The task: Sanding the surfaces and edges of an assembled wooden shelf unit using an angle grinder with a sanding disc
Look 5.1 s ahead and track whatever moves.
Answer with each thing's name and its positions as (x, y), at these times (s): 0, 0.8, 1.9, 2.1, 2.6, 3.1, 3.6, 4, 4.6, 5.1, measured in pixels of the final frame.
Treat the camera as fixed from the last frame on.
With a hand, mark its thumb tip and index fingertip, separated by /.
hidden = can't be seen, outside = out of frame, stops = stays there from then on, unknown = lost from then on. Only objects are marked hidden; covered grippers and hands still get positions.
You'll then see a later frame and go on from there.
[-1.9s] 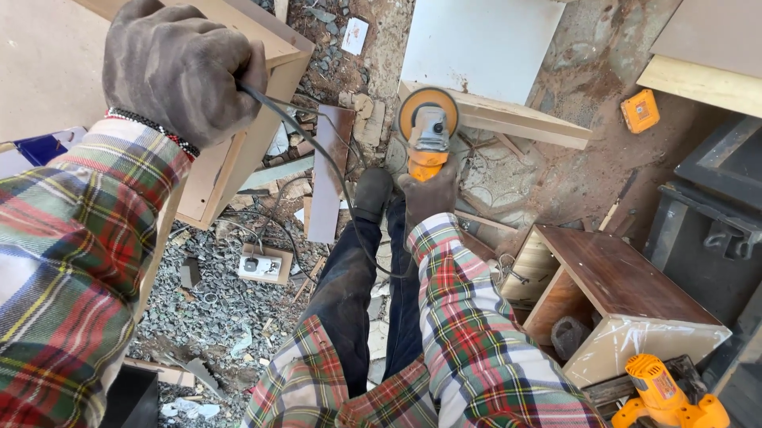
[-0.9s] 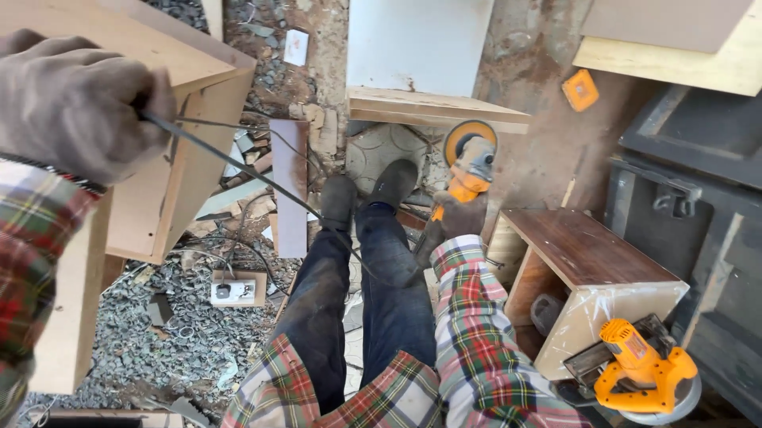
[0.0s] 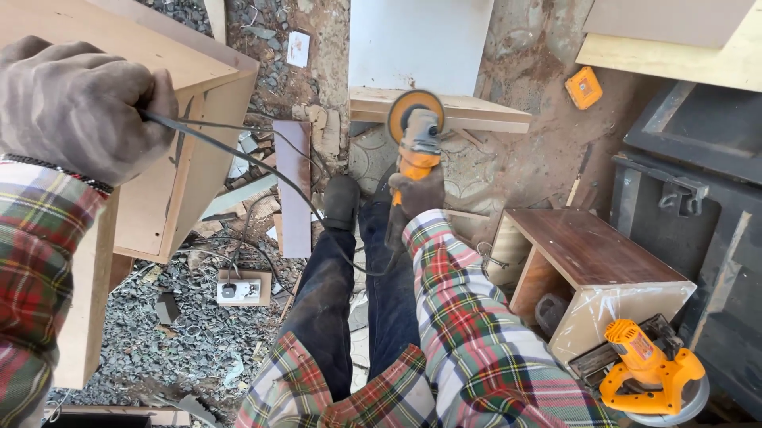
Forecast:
orange angle grinder with sanding disc: (418, 144) (438, 148) (385, 143) (366, 146) (463, 149) (412, 147) (432, 152) (381, 148) (479, 155) (445, 152)
right hand: (395, 181)/(414, 162) (416, 183)/(433, 165) (366, 181)/(392, 155) (352, 182)/(372, 162) (438, 184)/(455, 168) (391, 185)/(406, 167) (409, 189)/(422, 170) (368, 188)/(386, 166) (454, 189)/(468, 177) (422, 188)/(434, 174)

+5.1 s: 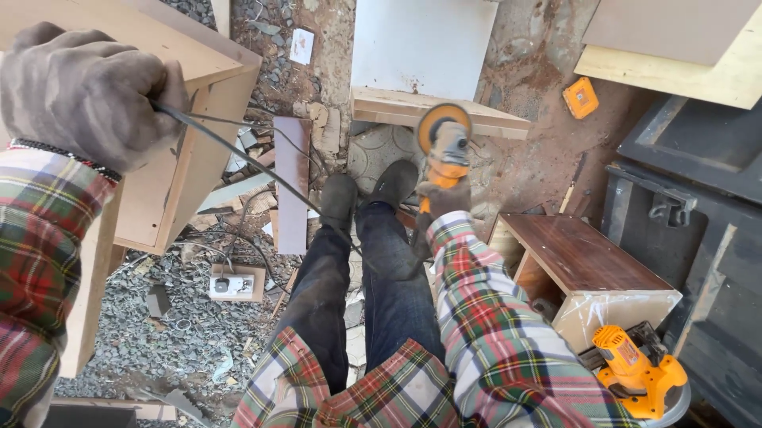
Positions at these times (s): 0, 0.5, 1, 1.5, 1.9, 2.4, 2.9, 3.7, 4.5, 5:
orange angle grinder with sanding disc: (446, 155) (379, 149) (483, 158) (470, 155) (417, 146) (368, 143) (519, 162) (443, 151) (428, 152) (395, 144)
right hand: (422, 189)/(434, 175) (367, 189)/(383, 165) (459, 193)/(474, 182) (448, 188)/(463, 176) (397, 187)/(408, 170) (358, 185)/(377, 163) (485, 187)/(502, 178) (419, 189)/(430, 174) (402, 189)/(417, 170) (382, 185)/(397, 163)

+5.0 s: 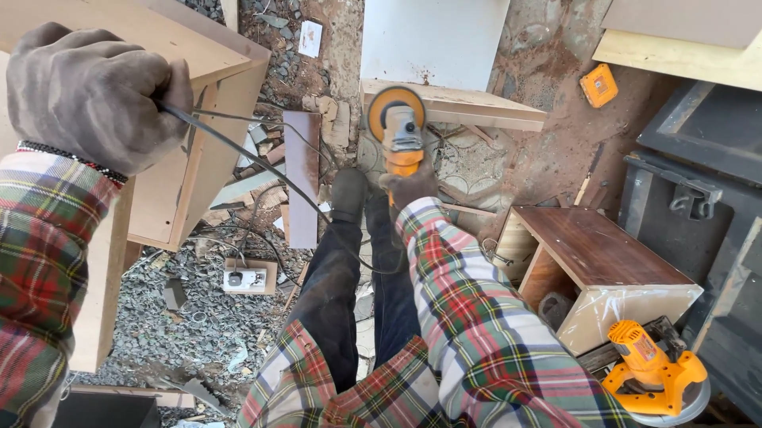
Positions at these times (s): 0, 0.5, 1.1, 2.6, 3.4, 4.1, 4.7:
orange angle grinder with sanding disc: (402, 139) (401, 144) (482, 156) (415, 136) (379, 140) (516, 149) (475, 146)
left hand: (159, 55)/(126, 114) (157, 57)/(125, 114) (168, 69)/(133, 121) (163, 57)/(138, 110) (163, 59)/(143, 110) (163, 59)/(139, 106) (162, 62)/(128, 109)
right hand: (389, 181)/(404, 159) (391, 185)/(410, 163) (457, 194)/(468, 180) (396, 182)/(408, 163) (370, 185)/(384, 165) (490, 177)/(496, 177) (447, 186)/(458, 173)

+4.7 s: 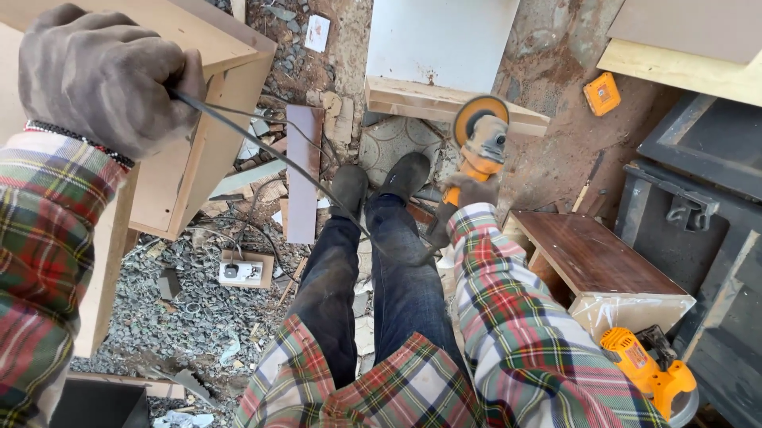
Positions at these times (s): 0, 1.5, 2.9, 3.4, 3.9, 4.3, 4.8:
orange angle grinder with sanding disc: (481, 147) (424, 137) (427, 151) (426, 147) (529, 158) (471, 141) (370, 131)
right hand: (452, 187)/(463, 174) (403, 183)/(412, 157) (405, 193)/(418, 174) (408, 188)/(420, 167) (491, 187)/(504, 183) (444, 183)/(450, 176) (361, 179)/(368, 152)

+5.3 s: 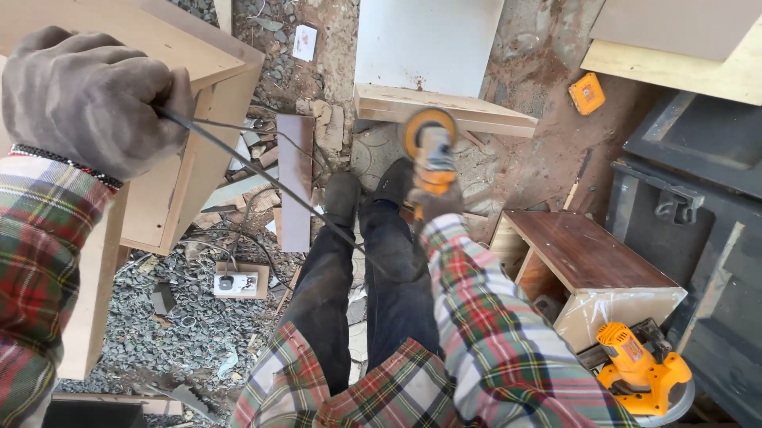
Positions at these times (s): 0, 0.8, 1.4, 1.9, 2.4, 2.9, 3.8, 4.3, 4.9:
orange angle grinder with sanding disc: (435, 159) (390, 143) (432, 154) (403, 147) (384, 140) (393, 151) (386, 152) (442, 144) (497, 151)
black power cord: (264, 174) (267, 158) (269, 158) (270, 154) (254, 169) (266, 156) (257, 163) (267, 160) (259, 158)
left hand: (160, 62)/(125, 118) (158, 58)/(118, 109) (166, 62)/(142, 114) (160, 60)/(133, 113) (155, 72)/(132, 113) (163, 62)/(132, 112) (161, 60)/(135, 117) (170, 63)/(131, 113) (163, 62)/(119, 118)
right hand: (415, 194)/(429, 173) (365, 184)/(378, 162) (402, 191)/(417, 176) (380, 187)/(402, 163) (375, 179)/(396, 159) (367, 186)/(390, 168) (366, 187)/(393, 172) (416, 181)/(436, 165) (461, 178)/(478, 173)

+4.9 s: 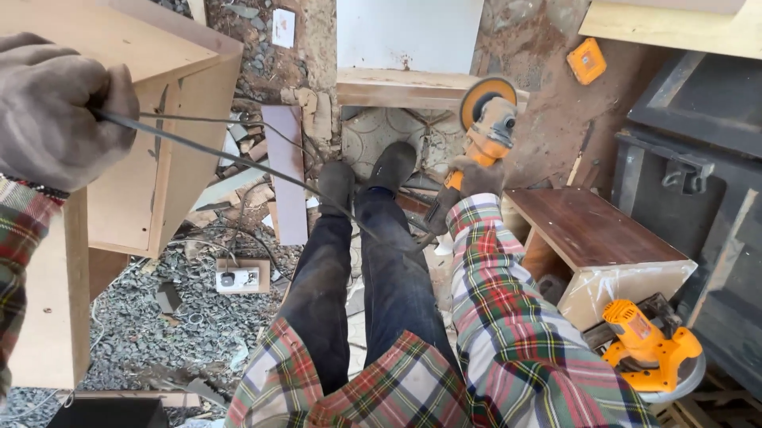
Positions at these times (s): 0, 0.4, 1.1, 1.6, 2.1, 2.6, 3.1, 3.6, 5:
orange angle grinder with sanding disc: (489, 133) (472, 131) (380, 125) (489, 136) (397, 128) (508, 138) (441, 130) (420, 134) (500, 131)
left hand: (116, 63)/(74, 126) (117, 64)/(68, 126) (111, 59)/(88, 121) (115, 64)/(69, 126) (118, 69)/(74, 128) (120, 69)/(69, 124) stops
right hand: (454, 163)/(471, 157) (439, 171)/(453, 156) (360, 173)/(378, 142) (455, 179)/(458, 175) (379, 177)/(400, 154) (474, 177)/(482, 175) (414, 174)/(426, 156) (399, 179)/(409, 158) (476, 169)/(480, 160)

